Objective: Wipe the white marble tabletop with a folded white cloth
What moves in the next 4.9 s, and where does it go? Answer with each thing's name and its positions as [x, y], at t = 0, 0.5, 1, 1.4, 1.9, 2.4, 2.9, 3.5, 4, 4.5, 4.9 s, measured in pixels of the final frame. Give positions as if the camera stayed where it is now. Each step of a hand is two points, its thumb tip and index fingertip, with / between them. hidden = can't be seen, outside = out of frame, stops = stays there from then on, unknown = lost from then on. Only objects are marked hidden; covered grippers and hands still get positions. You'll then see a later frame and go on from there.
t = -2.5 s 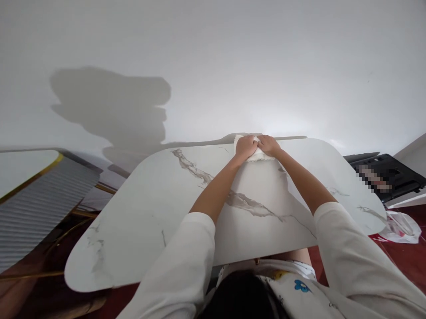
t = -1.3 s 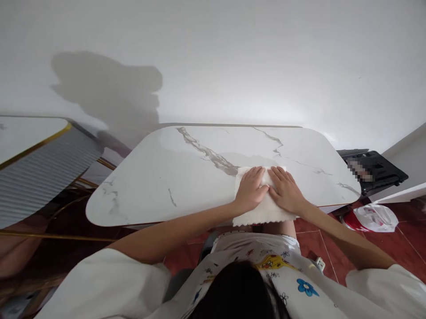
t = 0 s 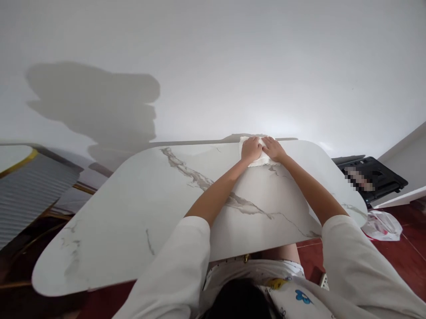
folded white cloth: [260, 152] [270, 203] [288, 226] [275, 170] [268, 147] [270, 154] [281, 203] [295, 199] [283, 151] [281, 148] [286, 165]
left hand: [259, 144]/[262, 144] [267, 195]/[270, 182] [288, 212]/[286, 192] [273, 158]/[276, 155] [266, 138]/[268, 141] [268, 147]/[270, 143] [279, 196]/[279, 179] [293, 188]/[295, 179] [282, 144]/[282, 141] [281, 141]/[281, 140] [288, 158]/[287, 151]
right hand: [263, 147]/[261, 140] [273, 194]/[270, 178] [291, 212]/[286, 193] [276, 162]/[273, 153] [268, 140]/[267, 140] [272, 149]/[269, 142] [284, 195]/[278, 178] [297, 189]/[293, 175] [286, 146]/[283, 139] [284, 142]/[281, 137] [292, 158]/[288, 150]

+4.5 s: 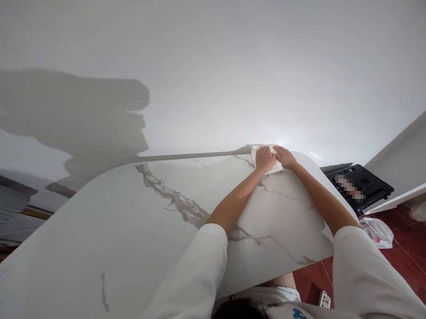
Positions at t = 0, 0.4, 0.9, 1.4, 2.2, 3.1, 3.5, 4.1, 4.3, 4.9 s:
folded white cloth: [272, 159] [278, 178] [297, 245] [312, 220] [281, 158] [301, 196] [322, 235] [299, 178] [293, 167] [289, 157]
left hand: [272, 153]/[271, 151] [279, 172]/[277, 164] [305, 240]/[291, 210] [320, 211]/[308, 191] [283, 151]/[282, 151] [304, 190]/[300, 177] [331, 228]/[318, 204] [303, 171]/[300, 164] [295, 159]/[293, 153] [294, 152]/[290, 148]
right hand: [275, 153]/[272, 148] [283, 171]/[278, 162] [304, 232]/[294, 209] [316, 206]/[307, 189] [285, 152]/[281, 148] [306, 189]/[299, 175] [329, 222]/[318, 201] [304, 172]/[299, 163] [295, 160]/[291, 153] [294, 152]/[290, 146]

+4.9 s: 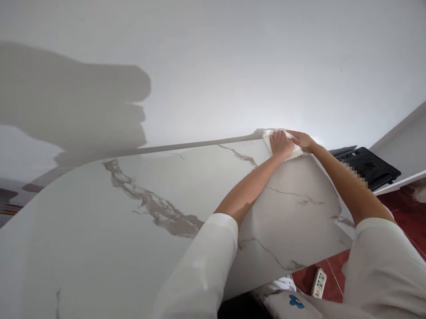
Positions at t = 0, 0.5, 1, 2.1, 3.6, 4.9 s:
folded white cloth: [284, 144] [314, 172] [334, 227] outside outside [123, 168]
left hand: [288, 138]/[285, 133] [321, 167]/[314, 155] [337, 221]/[330, 198] outside outside/[11, 234] [109, 157]/[124, 149]
right hand: [289, 138]/[285, 132] [322, 166]/[316, 153] [340, 220]/[330, 198] outside outside [115, 160]/[127, 154]

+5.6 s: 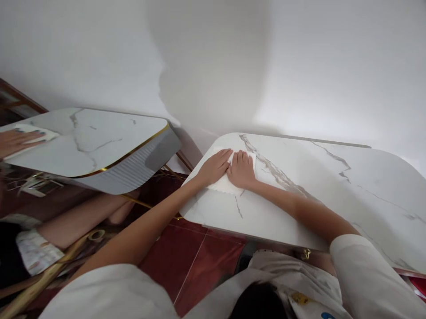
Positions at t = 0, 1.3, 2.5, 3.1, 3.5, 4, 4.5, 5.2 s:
folded white cloth: [228, 173] [254, 147] [236, 196] [263, 207] [264, 155] [265, 142] [263, 161] [271, 216]
left hand: [229, 162]/[234, 152] [252, 137]/[254, 132] [234, 182]/[240, 169] [261, 192]/[265, 178] [262, 145]/[266, 141] [264, 131]/[265, 137] [261, 151]/[265, 146] [269, 202]/[271, 184]
right hand: [230, 166]/[236, 153] [255, 141]/[259, 134] [235, 187]/[241, 170] [264, 198]/[266, 180] [266, 147]/[269, 140] [268, 133]/[270, 136] [265, 156]/[268, 145] [275, 207]/[275, 187]

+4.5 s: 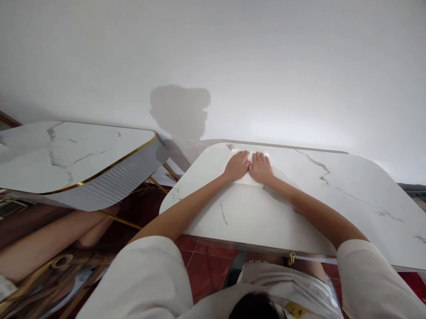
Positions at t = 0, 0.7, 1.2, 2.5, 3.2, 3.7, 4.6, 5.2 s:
folded white cloth: [250, 169] [257, 223] [262, 160] [252, 233] [275, 167] [272, 154] [279, 213] [299, 209]
left hand: [247, 160]/[252, 155] [254, 208]/[256, 191] [261, 151]/[264, 147] [249, 218]/[250, 198] [271, 157]/[275, 156] [270, 145]/[273, 146] [277, 201]/[277, 187] [302, 198]/[302, 184]
right hand: [251, 164]/[254, 154] [260, 213]/[260, 194] [267, 151]/[265, 147] [257, 222]/[256, 200] [279, 161]/[277, 151] [277, 147]/[274, 146] [285, 207]/[283, 188] [308, 201]/[303, 186]

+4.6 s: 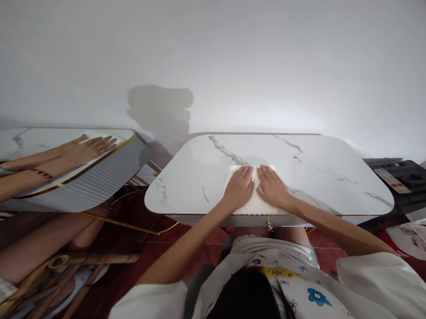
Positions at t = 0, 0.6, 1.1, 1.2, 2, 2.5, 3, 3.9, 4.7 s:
folded white cloth: [255, 191] [274, 186] [269, 149] [267, 146] [267, 147] [267, 181] [293, 206] [277, 141] [280, 157]
left hand: [252, 180]/[253, 169] [275, 176]/[276, 164] [265, 141]/[266, 138] [265, 137]/[267, 136] [265, 141]/[267, 138] [266, 173]/[265, 162] [291, 198]/[288, 180] [276, 131]/[275, 137] [279, 150]/[281, 146]
right hand: [260, 184]/[258, 169] [280, 178]/[277, 166] [273, 142]/[269, 138] [270, 139]/[269, 135] [269, 143]/[269, 136] [270, 174]/[269, 163] [297, 194]/[293, 179] [279, 132]/[280, 135] [284, 150]/[283, 144]

